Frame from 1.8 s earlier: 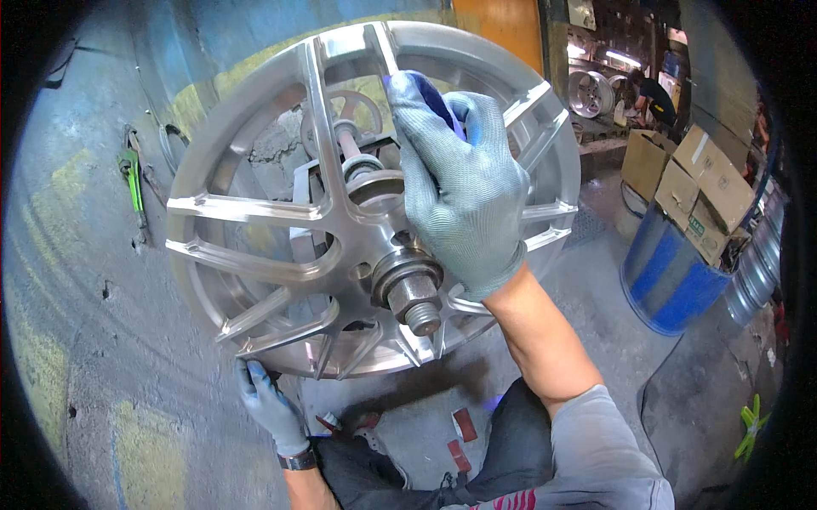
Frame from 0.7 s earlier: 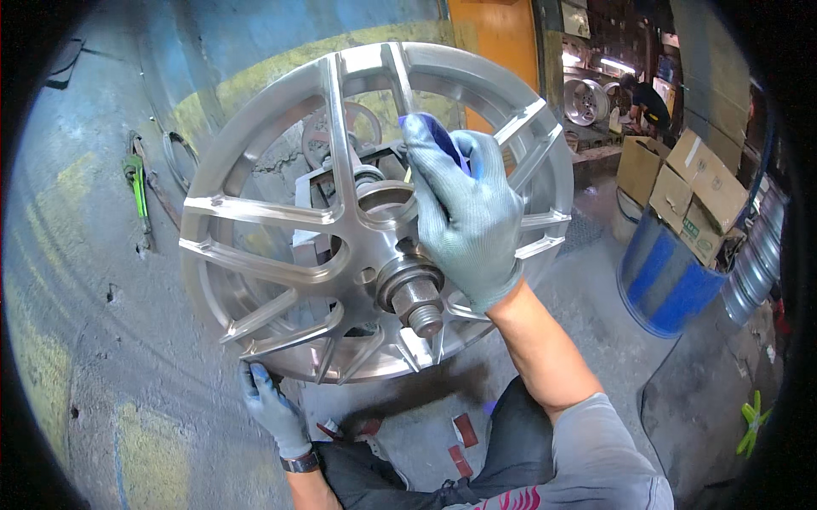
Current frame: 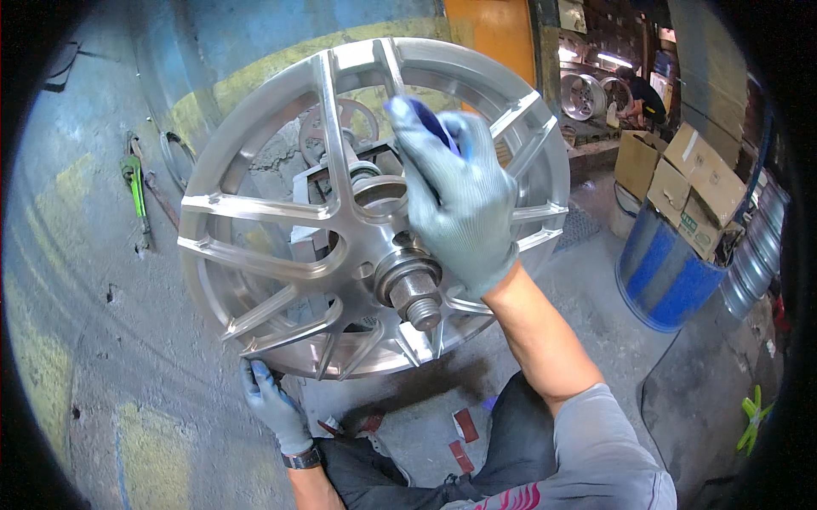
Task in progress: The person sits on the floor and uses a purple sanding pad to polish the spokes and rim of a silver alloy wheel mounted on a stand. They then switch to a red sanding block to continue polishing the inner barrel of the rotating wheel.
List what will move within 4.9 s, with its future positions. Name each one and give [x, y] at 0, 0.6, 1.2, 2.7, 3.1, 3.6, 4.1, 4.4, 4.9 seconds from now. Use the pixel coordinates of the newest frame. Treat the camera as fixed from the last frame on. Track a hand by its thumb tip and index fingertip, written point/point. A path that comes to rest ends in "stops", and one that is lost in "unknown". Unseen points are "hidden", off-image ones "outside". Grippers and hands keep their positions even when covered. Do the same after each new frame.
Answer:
folded purple sanding pad: [431, 125] [433, 130] [435, 133] [427, 94] [432, 131] [418, 101] [429, 132] [431, 131] [414, 105]
right hand: [406, 161]/[396, 109] [405, 155]/[398, 105] [414, 154]/[399, 109] [400, 145]/[390, 88] [405, 156]/[393, 104] [399, 148]/[385, 99] [403, 162]/[390, 113] [407, 158]/[389, 109] [390, 144]/[376, 98]

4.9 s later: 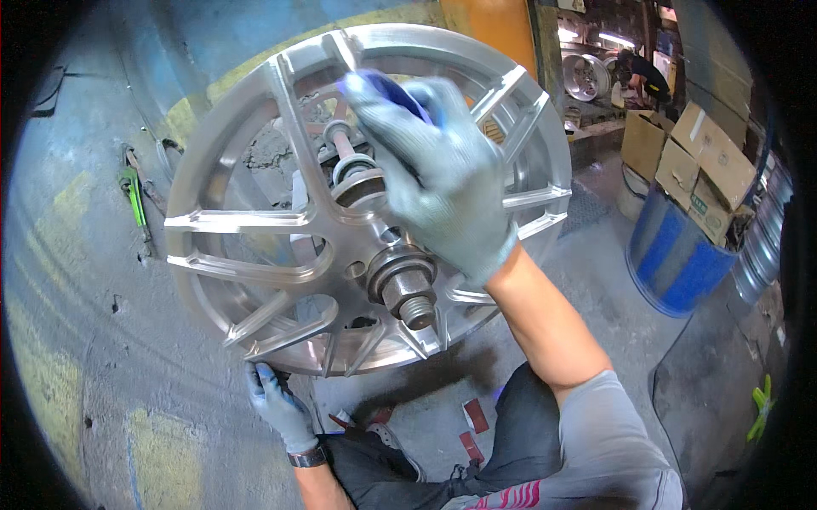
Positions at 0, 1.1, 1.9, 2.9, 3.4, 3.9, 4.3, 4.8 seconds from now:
silver alloy wheel: [370, 217] [371, 219] [379, 228] [384, 233] stops
folded purple sanding pad: [393, 97] [393, 89] [544, 374] [530, 380] [511, 369] [508, 384] [506, 398] [461, 395]
left hand: [258, 367]/[256, 349] [260, 366]/[261, 350] [263, 356]/[270, 339] [376, 384]/[387, 383] [495, 373]/[496, 368] [498, 385]/[501, 375] [487, 384]/[501, 381] [447, 403]/[446, 391]
right hand: [373, 139]/[352, 93] [376, 138]/[353, 88] [563, 346]/[549, 322] [529, 374]/[539, 336] [529, 364]/[521, 352] [516, 378]/[511, 365] [517, 394]/[512, 377] [528, 396]/[527, 379]

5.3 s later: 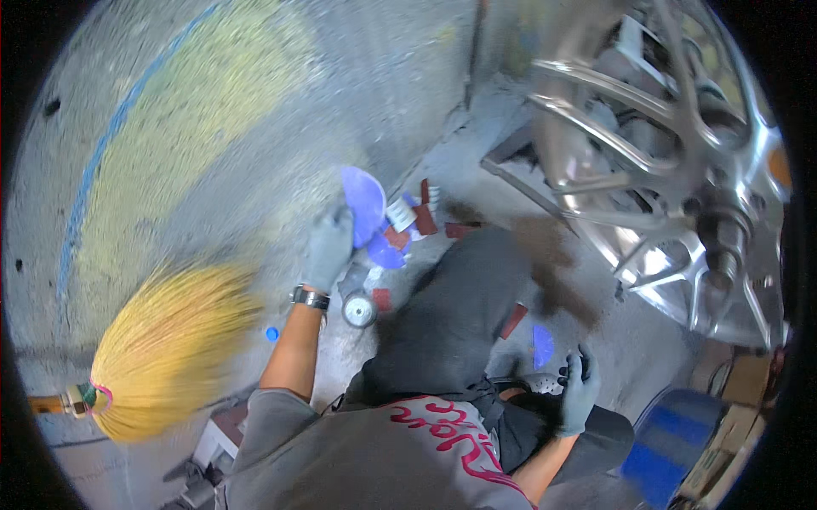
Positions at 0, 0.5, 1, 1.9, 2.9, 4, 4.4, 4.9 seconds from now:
folded purple sanding pad: [363, 204] [392, 303] [392, 303] [392, 303] hidden hidden hidden hidden
purple sanding disc: [386, 251] [386, 251] [386, 257] [381, 224] hidden hidden hidden hidden
red sanding block with sandpaper: [513, 320] [513, 320] [513, 320] [513, 320] [513, 320] [508, 315] [511, 307] [552, 312]
left hand: [346, 214]/[344, 209] [377, 281]/[371, 269] [377, 254]/[367, 237] [354, 221]/[357, 211] [395, 310]/[393, 309] [376, 308]/[376, 306] [331, 225]/[331, 216] [554, 288]/[550, 264]
right hand: [574, 358]/[577, 345] [557, 358]/[561, 346] [549, 365]/[554, 354] [555, 351]/[560, 336] [526, 319]/[523, 322] [493, 320]/[495, 325] [510, 310]/[509, 316] [545, 319]/[543, 317]

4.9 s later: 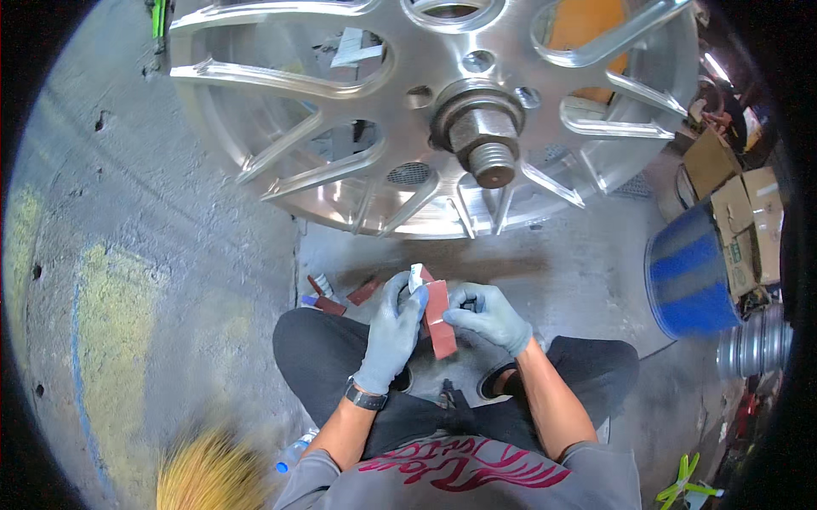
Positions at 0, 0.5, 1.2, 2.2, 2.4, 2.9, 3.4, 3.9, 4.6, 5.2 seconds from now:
red sanding block with sandpaper: [435, 312] [485, 300] [517, 305] [493, 317] [467, 323] [467, 340] [482, 347] [488, 360] [465, 359] [473, 348]
left hand: [421, 294]/[412, 275] [457, 302]/[456, 274] [507, 300]/[505, 281] [474, 306]/[474, 295] [447, 312]/[452, 303] [450, 325]/[451, 316] [462, 338]/[461, 329] [476, 349]/[473, 342] [453, 352]/[453, 343] [464, 340]/[460, 334]
right hand: [449, 316]/[448, 314] [496, 304]/[501, 301] [515, 314]/[515, 304] [533, 301]/[525, 293] [644, 240]/[630, 232] [633, 153]/[622, 149] [606, 126]/[595, 125] [582, 112]/[570, 101] [570, 112]/[557, 102] [570, 117]/[557, 108]

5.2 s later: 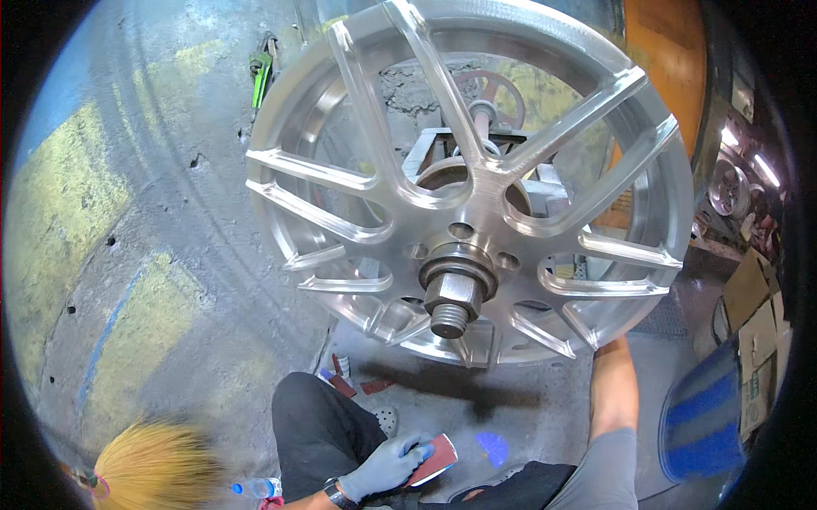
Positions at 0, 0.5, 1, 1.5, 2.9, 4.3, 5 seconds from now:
red sanding block with sandpaper: [434, 459] [431, 461] [504, 428] [558, 442] [662, 324] [660, 317] [654, 318]
left hand: [430, 450]/[432, 444] [427, 451]/[429, 444] [484, 418]/[490, 404] [516, 444]/[534, 428] [483, 432]/[492, 421] [479, 461]/[491, 445] [479, 461]/[490, 446]
right hand: [597, 260]/[588, 249] [600, 282]/[593, 274] [538, 463]/[556, 409] [565, 449]/[563, 425] [662, 311]/[675, 298] [656, 307]/[670, 298] [650, 308]/[664, 299]

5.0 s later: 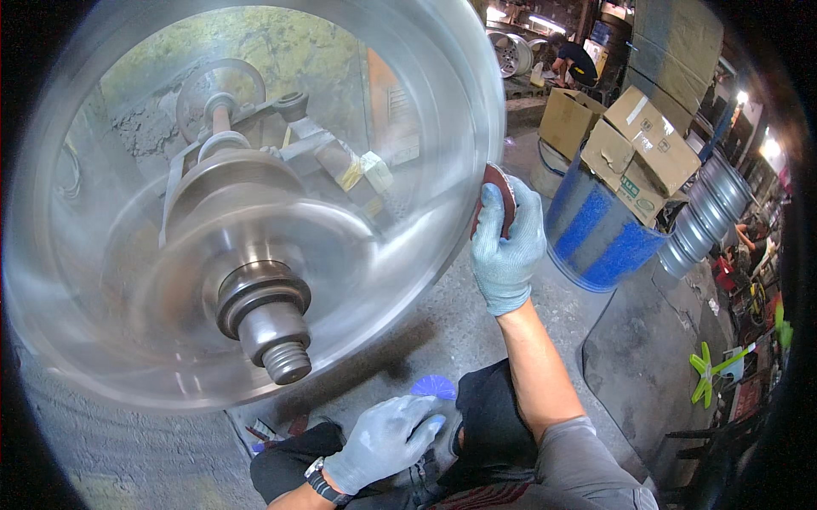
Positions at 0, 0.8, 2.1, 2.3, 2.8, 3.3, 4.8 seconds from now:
red sanding block with sandpaper: [497, 199] [494, 203] [477, 216] [476, 217] [482, 218] [476, 221] [445, 237]
right hand: [487, 193]/[496, 176] [487, 196]/[495, 181] [469, 211]/[479, 197] [469, 211]/[479, 199] [471, 212]/[480, 200] [465, 217]/[476, 203] [435, 238]/[442, 217]

